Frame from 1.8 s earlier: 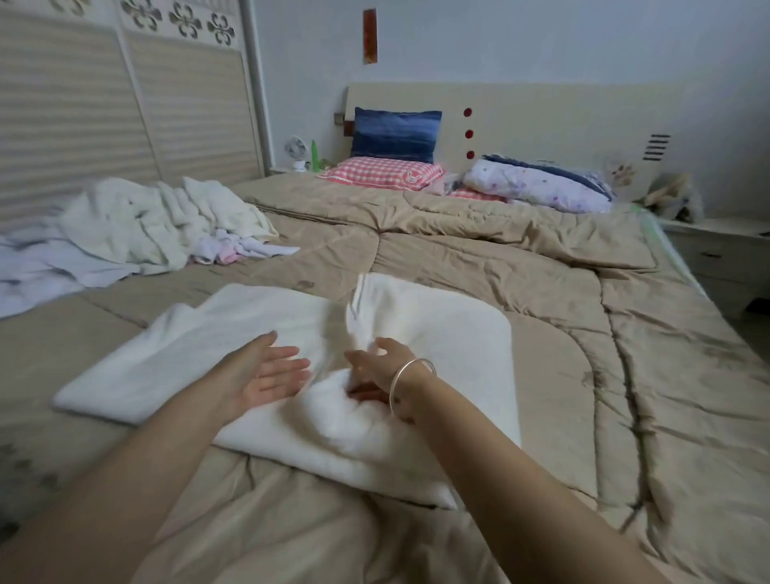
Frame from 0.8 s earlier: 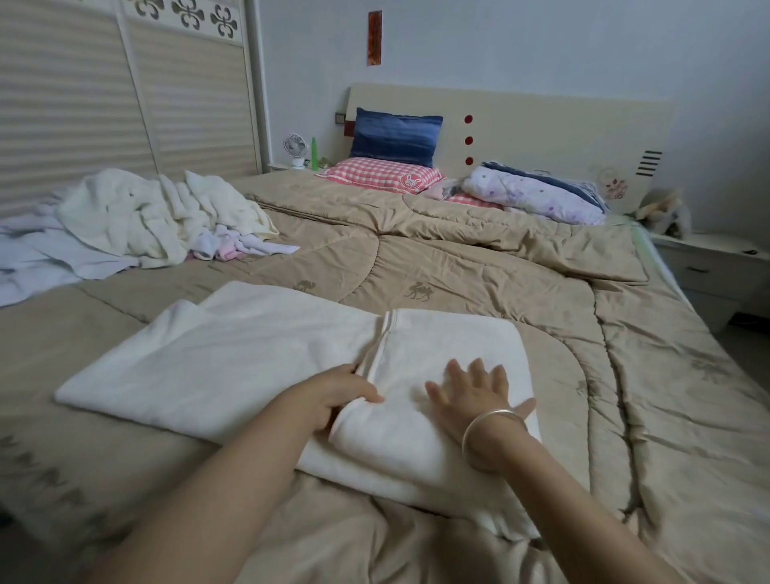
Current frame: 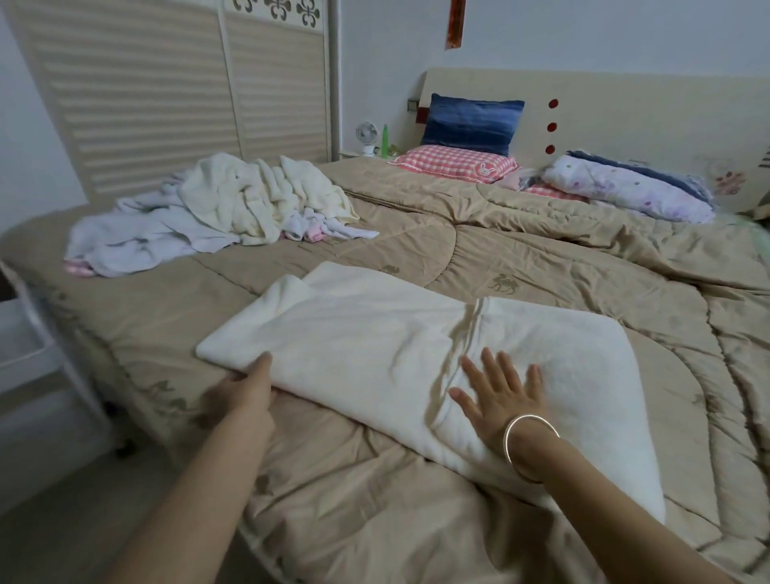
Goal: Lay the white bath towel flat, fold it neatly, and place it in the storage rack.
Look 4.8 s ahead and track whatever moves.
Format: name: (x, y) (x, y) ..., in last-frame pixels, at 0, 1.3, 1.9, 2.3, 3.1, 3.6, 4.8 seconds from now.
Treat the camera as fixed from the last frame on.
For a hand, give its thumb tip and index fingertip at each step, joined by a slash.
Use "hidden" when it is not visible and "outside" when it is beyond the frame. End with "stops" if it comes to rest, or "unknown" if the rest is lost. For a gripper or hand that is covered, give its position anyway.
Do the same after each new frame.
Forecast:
white bath towel: (427, 367) (560, 379) (558, 394) (561, 399) (553, 402) (501, 379) hidden
left hand: (270, 350)/(261, 362) (640, 454)/(618, 411) (544, 350)/(498, 303) (625, 414)/(570, 337) (474, 380)/(438, 408) (403, 309)/(336, 295) unknown
right hand: (462, 391)/(464, 349) (640, 335)/(625, 363) (644, 375)/(660, 375) (628, 295)/(635, 261) (639, 387)/(623, 403) (543, 403)/(507, 430) unknown

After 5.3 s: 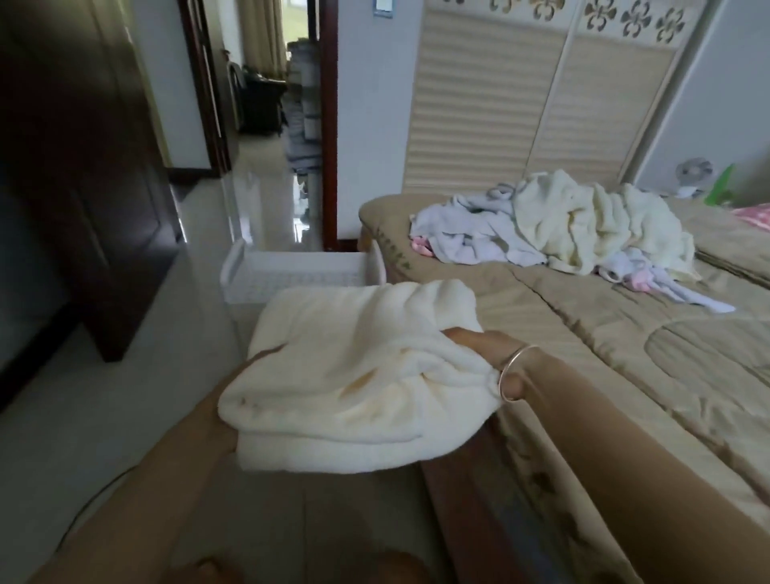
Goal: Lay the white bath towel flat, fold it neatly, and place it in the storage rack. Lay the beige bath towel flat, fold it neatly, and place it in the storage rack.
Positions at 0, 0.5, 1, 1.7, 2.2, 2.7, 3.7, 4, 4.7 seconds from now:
white bath towel: hidden (314, 390) (307, 353) (309, 347) (309, 355) (312, 353) (327, 328) (327, 328) hidden

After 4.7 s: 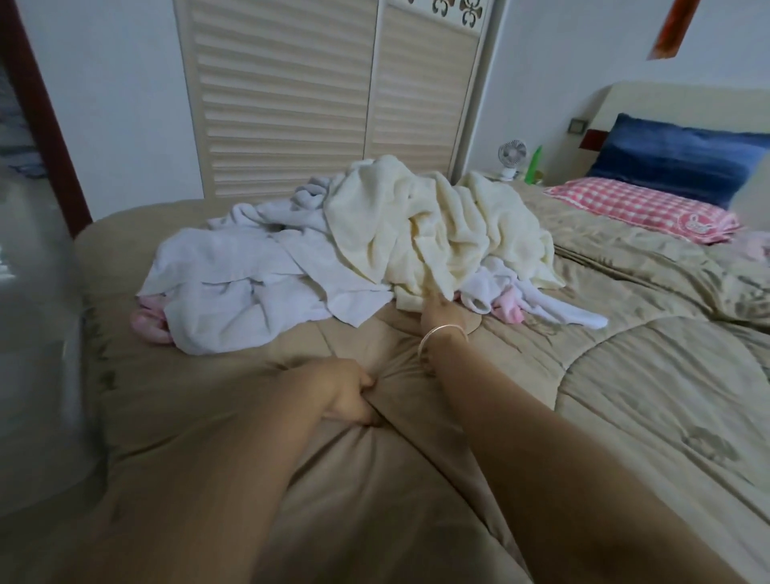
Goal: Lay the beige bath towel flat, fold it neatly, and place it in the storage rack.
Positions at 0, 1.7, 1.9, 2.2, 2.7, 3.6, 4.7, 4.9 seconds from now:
beige bath towel: (433, 231) hidden hidden hidden hidden hidden hidden outside

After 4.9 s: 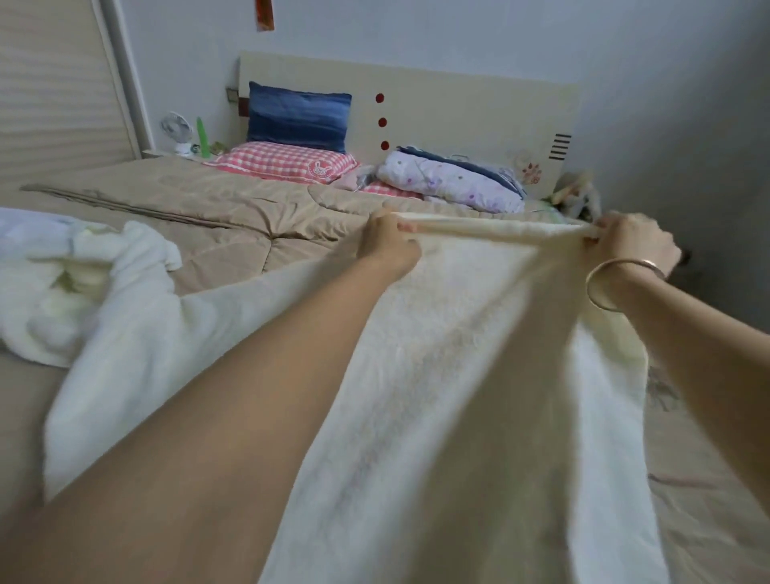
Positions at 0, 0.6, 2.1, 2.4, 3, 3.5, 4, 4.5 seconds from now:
beige bath towel: (385, 391) (275, 425) outside outside outside (334, 500) (340, 428) (383, 406)
left hand: (411, 241)/(413, 229) (395, 469)/(415, 446) unknown
right hand: (598, 233)/(601, 224) (472, 398)/(506, 378) outside unknown

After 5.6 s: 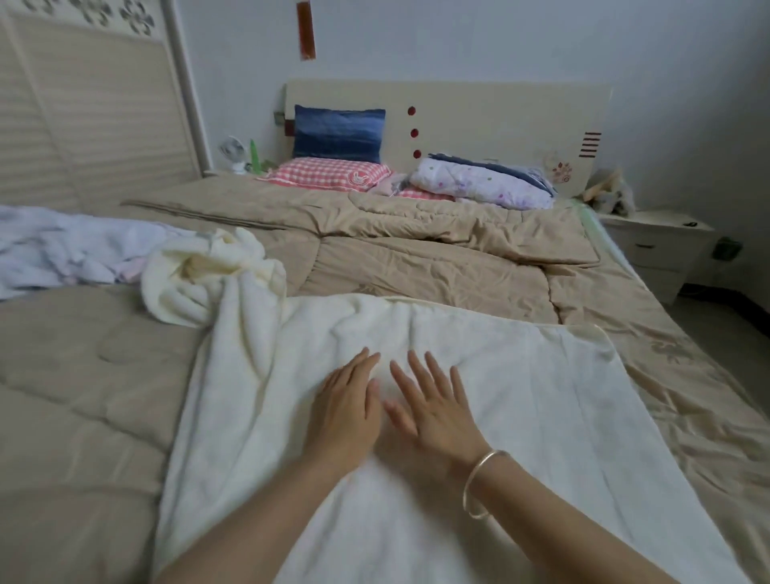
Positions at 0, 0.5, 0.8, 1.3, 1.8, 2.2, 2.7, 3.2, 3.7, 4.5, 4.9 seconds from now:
beige bath towel: (361, 409) (317, 367) (239, 360) (124, 351) (138, 364) (61, 382) (28, 373) outside (58, 290) (43, 311) (43, 311)
left hand: (373, 377)/(377, 354) (48, 391)/(69, 372) outside outside (8, 317)/(1, 311) outside outside outside outside outside outside
right hand: (393, 401)/(393, 357) (225, 319)/(261, 308) (186, 287)/(215, 292) outside (48, 322)/(27, 317) (30, 284)/(7, 284) (96, 284)/(124, 291) (55, 255)/(60, 262) (46, 148)/(55, 120) outside outside

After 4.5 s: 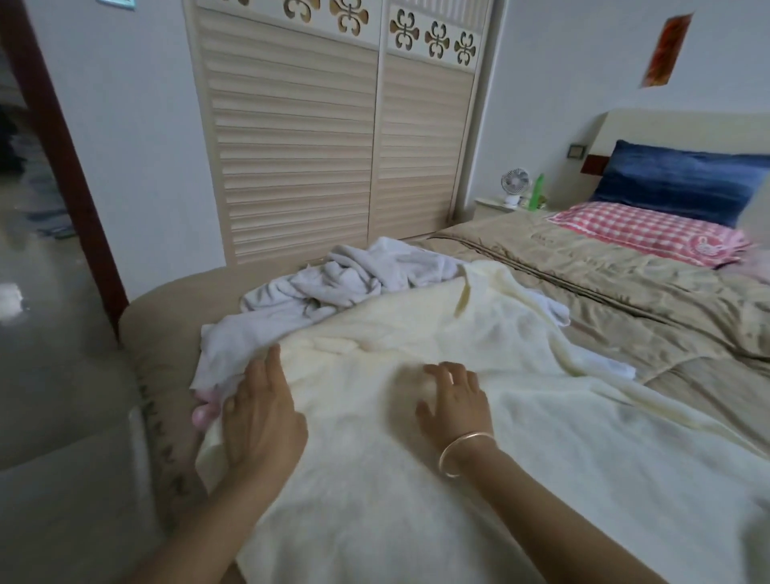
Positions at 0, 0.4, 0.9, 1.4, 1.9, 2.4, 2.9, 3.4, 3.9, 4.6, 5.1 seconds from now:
beige bath towel: (505, 434) (505, 434) (505, 434) outside hidden hidden hidden hidden hidden outside outside
left hand: (287, 421)/(270, 360) (354, 401)/(352, 368) unknown
right hand: (419, 399)/(427, 361) outside/(495, 543) unknown

